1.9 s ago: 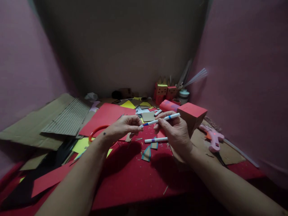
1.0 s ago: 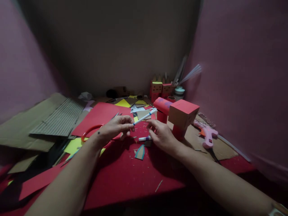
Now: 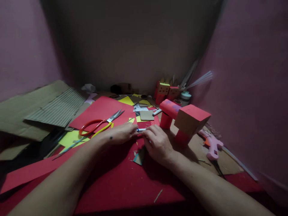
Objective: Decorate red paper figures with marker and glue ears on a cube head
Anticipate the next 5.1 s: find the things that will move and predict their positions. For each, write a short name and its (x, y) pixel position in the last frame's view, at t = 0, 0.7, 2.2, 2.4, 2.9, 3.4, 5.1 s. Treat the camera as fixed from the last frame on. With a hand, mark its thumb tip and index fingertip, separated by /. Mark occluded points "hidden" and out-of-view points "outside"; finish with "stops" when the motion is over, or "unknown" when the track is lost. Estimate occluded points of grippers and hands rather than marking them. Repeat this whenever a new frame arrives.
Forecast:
white marker with purple bands: (140, 134) hidden (158, 111) stops
red paper animal figure with cube head: (187, 120) (187, 120) (187, 120) (187, 120) (187, 120) (187, 120) (178, 124)
right hand: (144, 136)/(141, 139) (136, 149)/(137, 151) (139, 149)/(136, 149) (137, 155)/(135, 156) (185, 132)/(188, 123) (189, 133)/(207, 109) (206, 145)/(209, 137)

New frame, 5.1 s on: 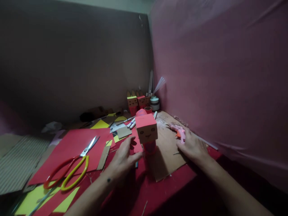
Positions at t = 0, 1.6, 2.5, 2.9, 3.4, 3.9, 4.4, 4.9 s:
pink hot glue gun: (180, 133) (188, 115) (164, 110) (163, 111) (162, 112) (165, 111) (169, 111) (173, 109)
left hand: (143, 150)/(138, 139) (157, 150)/(154, 140) (158, 147)/(155, 137) stops
right hand: (180, 137)/(181, 129) (183, 128)/(180, 131) (160, 119)/(167, 126) (159, 120)/(165, 127) (157, 122)/(167, 128) (160, 122)/(167, 126) (164, 121)/(164, 122) (169, 121)/(174, 125)

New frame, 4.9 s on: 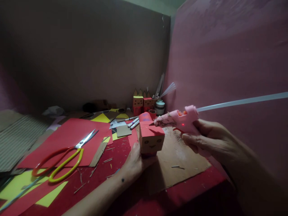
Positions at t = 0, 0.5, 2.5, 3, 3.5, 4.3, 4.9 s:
pink hot glue gun: (184, 121) (187, 122) hidden (185, 130) (178, 137) (177, 145) (177, 145)
blue-edged cardboard ear: hidden hidden hidden hidden (114, 185) (116, 180) (118, 177)
blue-edged cardboard ear: hidden hidden hidden hidden hidden (132, 163) (150, 173)
left hand: (156, 157)/(155, 144) (156, 157)/(154, 144) (157, 156)/(154, 144) (156, 157)/(153, 146) (143, 163)/(143, 148) (129, 168)/(126, 169) (119, 183)/(114, 174)

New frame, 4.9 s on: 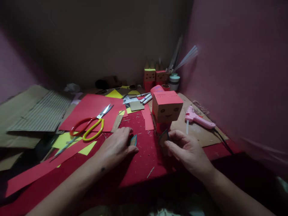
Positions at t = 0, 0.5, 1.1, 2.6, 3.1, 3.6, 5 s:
blue-edged cardboard ear: (134, 141) (129, 108) (155, 84) (159, 89) stops
blue-edged cardboard ear: (164, 138) (203, 90) (175, 84) (173, 86) (172, 87) (171, 87) (174, 86)
left hand: (135, 145)/(130, 138) (134, 110)/(132, 116) (159, 86)/(157, 91) (160, 90)/(162, 94) (161, 90)/(162, 93) (160, 91)/(161, 93) (164, 88)/(162, 95)
right hand: (163, 140)/(164, 144) (202, 92)/(199, 96) (178, 84)/(179, 90) (175, 86)/(176, 91) (174, 87)/(175, 91) (173, 86)/(172, 90) (169, 80)/(174, 90)

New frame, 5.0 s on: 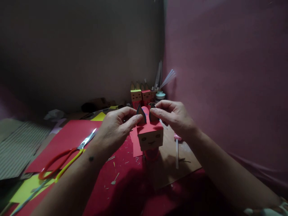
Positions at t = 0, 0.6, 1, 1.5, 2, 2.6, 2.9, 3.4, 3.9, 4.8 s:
red paper animal figure with cube head: (150, 135) (150, 135) (150, 135) (150, 135) (150, 135) (146, 133) (147, 132) (149, 131) (148, 132) (140, 128)
blue-edged cardboard ear: (141, 116) (142, 116) (141, 116) (140, 116) (140, 116) (137, 116) (138, 115) (144, 110) (144, 106) (138, 115)
blue-edged cardboard ear: (153, 114) (154, 115) (153, 114) (153, 115) (153, 114) (149, 113) (151, 112) (156, 108) (156, 105) (148, 110)
left hand: (145, 116)/(145, 122) (143, 117)/(144, 124) (145, 116)/(144, 123) (135, 107)/(135, 112) (129, 110)/(128, 110) (134, 139)/(134, 132) (144, 143)/(141, 131) (147, 144)/(140, 127) (151, 147)/(138, 125) (146, 142)/(133, 131)
right hand: (147, 110)/(155, 117) (146, 109)/(155, 116) (148, 109)/(155, 117) (157, 110)/(157, 114) (155, 131)/(158, 102) (148, 148)/(149, 108) (149, 149)/(144, 116) (152, 149)/(145, 125) (152, 154)/(142, 126) (139, 150)/(146, 124)

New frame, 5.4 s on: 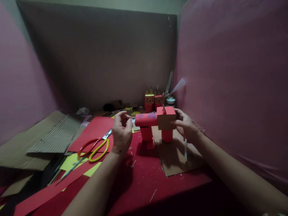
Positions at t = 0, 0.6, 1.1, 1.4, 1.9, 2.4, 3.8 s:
blue-edged cardboard ear: (164, 110) (161, 112) (161, 113) (158, 111) (153, 111) hidden (152, 110)
blue-edged cardboard ear: (163, 105) (159, 107) (159, 108) (157, 106) (154, 106) hidden (154, 105)
left hand: (132, 119)/(128, 113) (131, 125)/(133, 119) (131, 125)/(135, 120) (130, 122)/(133, 119) (141, 113)/(138, 112) (155, 104)/(149, 116) (156, 94)/(149, 101)
right hand: (169, 121)/(169, 110) (167, 126)/(166, 108) (165, 128)/(167, 108) (162, 126)/(163, 109) (157, 124)/(162, 107) (154, 120)/(157, 101) (153, 119)/(158, 101)

